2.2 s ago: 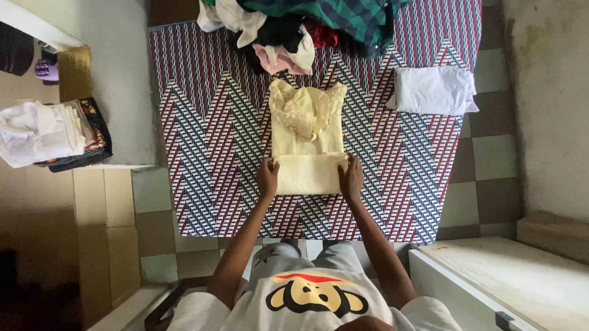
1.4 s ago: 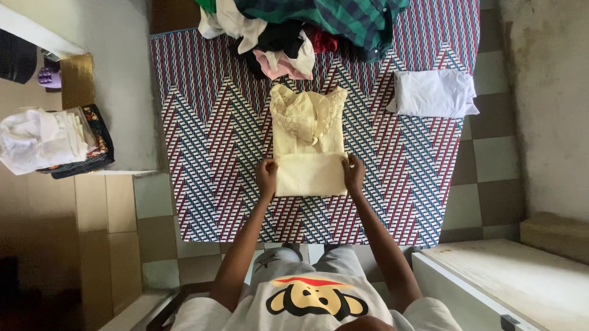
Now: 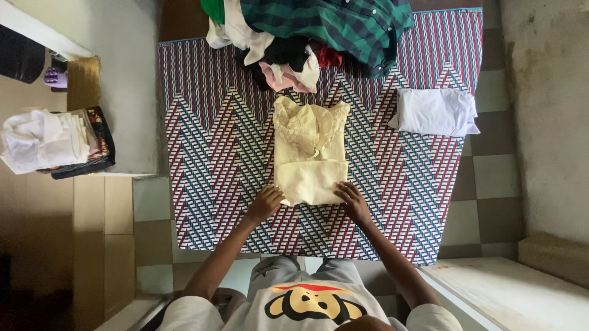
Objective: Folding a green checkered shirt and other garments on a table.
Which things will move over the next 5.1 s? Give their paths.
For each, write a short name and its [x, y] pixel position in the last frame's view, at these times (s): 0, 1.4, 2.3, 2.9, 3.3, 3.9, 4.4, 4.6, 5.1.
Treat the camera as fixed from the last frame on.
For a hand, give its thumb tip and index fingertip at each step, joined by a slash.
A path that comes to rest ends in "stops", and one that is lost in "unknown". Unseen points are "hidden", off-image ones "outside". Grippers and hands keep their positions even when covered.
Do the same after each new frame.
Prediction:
cream knit sweater: [310, 154] [309, 123] [313, 129] [281, 127] [301, 148] [306, 193] [308, 189] [308, 186] [307, 184]
left hand: [282, 204]/[285, 195] [276, 106]/[273, 104] [317, 125]/[307, 116] [281, 125]/[277, 128] [270, 149]/[280, 150] [267, 182]/[262, 184] [280, 177]/[273, 176] [279, 169]/[275, 167] [279, 165]/[278, 170]
right hand: [341, 196]/[333, 189] [344, 111]/[347, 109] [337, 126]/[351, 126] [290, 140]/[290, 119] [350, 146]/[327, 142] [347, 190]/[345, 186] [339, 183]/[344, 175] [340, 176]/[339, 172] [341, 173]/[343, 169]

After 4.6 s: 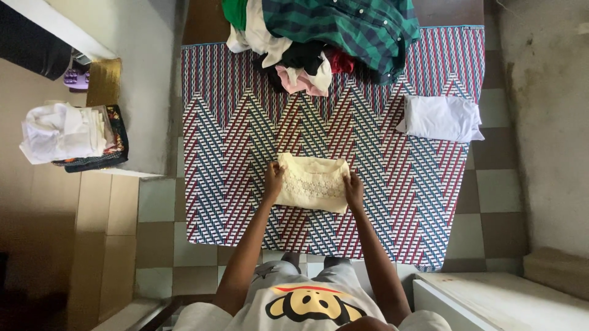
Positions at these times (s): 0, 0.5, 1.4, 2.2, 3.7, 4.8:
cream knit sweater: [312, 183] [310, 180] [311, 180] [307, 177] [376, 170] [530, 63]
left hand: [284, 164]/[280, 163] [285, 162]/[283, 168] [280, 156]/[274, 153] [304, 184]/[305, 174] [308, 166]/[298, 171] [433, 107]/[427, 88]
right hand: [343, 174]/[343, 171] [345, 171]/[346, 168] [344, 169]/[352, 166] [319, 179]/[320, 163] [354, 171]/[361, 171] [440, 109]/[457, 90]

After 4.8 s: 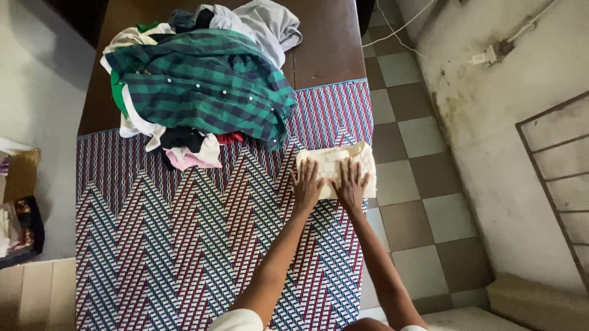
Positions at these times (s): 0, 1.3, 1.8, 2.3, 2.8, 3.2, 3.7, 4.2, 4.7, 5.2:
cream knit sweater: [333, 172] [308, 251] stops
green checkered shirt: [210, 83] [235, 98] [184, 146] [208, 255] [200, 296] [198, 313] [231, 311] [208, 306] [198, 266] [209, 255]
left hand: [325, 175]/[316, 157] [223, 301]/[211, 283] [217, 227]/[193, 201] [201, 256]/[189, 225] [177, 284]/[177, 254] [175, 292]/[183, 266] [185, 298]/[192, 283] [75, 265]/[84, 261] [206, 305]/[193, 278] [197, 281]/[195, 280]
right hand: [329, 178]/[341, 158] [298, 145]/[305, 142] [139, 165]/[139, 159] [167, 267]/[172, 226] [176, 304]/[167, 295] [177, 315]/[144, 315] [259, 318]/[242, 308] [321, 281]/[327, 279] [272, 223]/[277, 208] [280, 202]/[284, 200]

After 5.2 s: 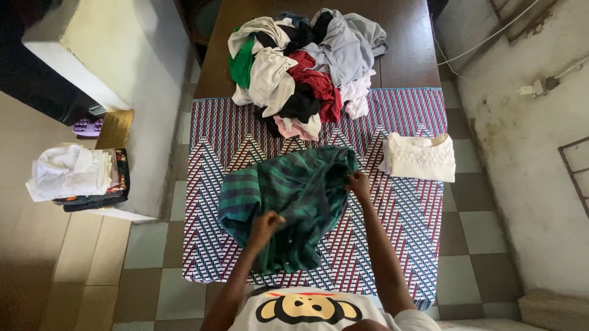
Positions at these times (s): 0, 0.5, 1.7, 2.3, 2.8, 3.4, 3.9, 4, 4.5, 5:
green checkered shirt: [288, 204] [283, 210] [300, 223] [297, 232] [329, 216] [386, 252] [406, 279] [406, 281] [407, 282] [378, 303]
left hand: [284, 219]/[278, 221] [248, 193]/[253, 193] [318, 171]/[318, 169] [314, 197]/[310, 186] [257, 144]/[257, 141] [312, 224]/[309, 226] [356, 257]/[344, 242] [358, 258]/[346, 242] [288, 234]/[287, 232] [294, 284]/[276, 266]
right hand: [348, 174]/[348, 175] [326, 184]/[317, 188] [345, 183]/[346, 180] [343, 190]/[349, 184] [430, 166]/[432, 167] [467, 210]/[477, 209] [484, 252]/[494, 246] [487, 257]/[495, 250] [507, 256]/[520, 254] [484, 285]/[482, 271]

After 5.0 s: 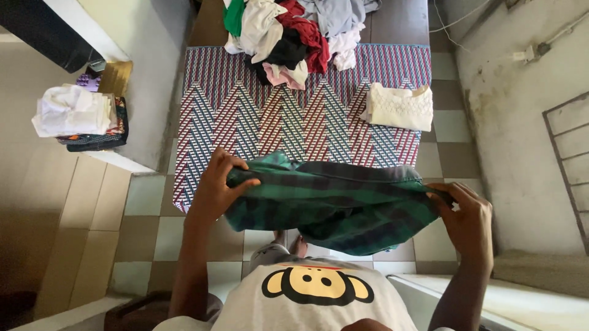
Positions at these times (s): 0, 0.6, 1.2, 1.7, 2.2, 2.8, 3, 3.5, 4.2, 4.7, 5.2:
green checkered shirt: [331, 204] [302, 261] [298, 210] [284, 139] [275, 146] [278, 149] [280, 141] [282, 138] [275, 131] [272, 126] [278, 146]
left hand: [257, 181]/[242, 165] [159, 270]/[126, 251] [158, 159]/[146, 154] [225, 60]/[221, 58] [229, 183]/[226, 173] [227, 187]/[229, 183] [234, 206]/[238, 189] [248, 196]/[242, 185] [221, 160]/[219, 153] [200, 153]/[204, 151] [200, 196]/[203, 192]
right hand: [431, 196]/[430, 184] [479, 286]/[479, 265] [455, 176]/[457, 170] [350, 67]/[355, 57] [324, 183]/[328, 181] [308, 214]/[308, 214] [319, 197]/[318, 197] [327, 193]/[330, 189] [304, 184]/[311, 175] [357, 166]/[353, 158] [363, 197]/[358, 189]

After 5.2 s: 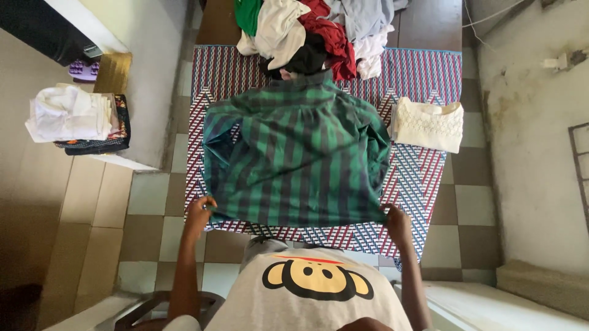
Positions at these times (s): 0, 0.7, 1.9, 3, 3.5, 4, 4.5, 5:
green checkered shirt: [296, 156] [299, 171] [289, 176] [291, 180] [290, 166] [292, 177] stops
left hand: [214, 209]/[217, 205] [246, 181]/[244, 177] [244, 108]/[242, 107] [312, 108]/[306, 105] [309, 102]/[306, 101] [308, 98]/[306, 97] [317, 100]/[311, 106] [310, 97]/[309, 100]
right hand: [386, 214]/[381, 206] [368, 193]/[371, 187] [349, 113]/[351, 114] [363, 212]/[373, 217] [490, 176]/[496, 170] [471, 162]/[475, 163] [474, 150]/[474, 149] [452, 193]/[453, 191]

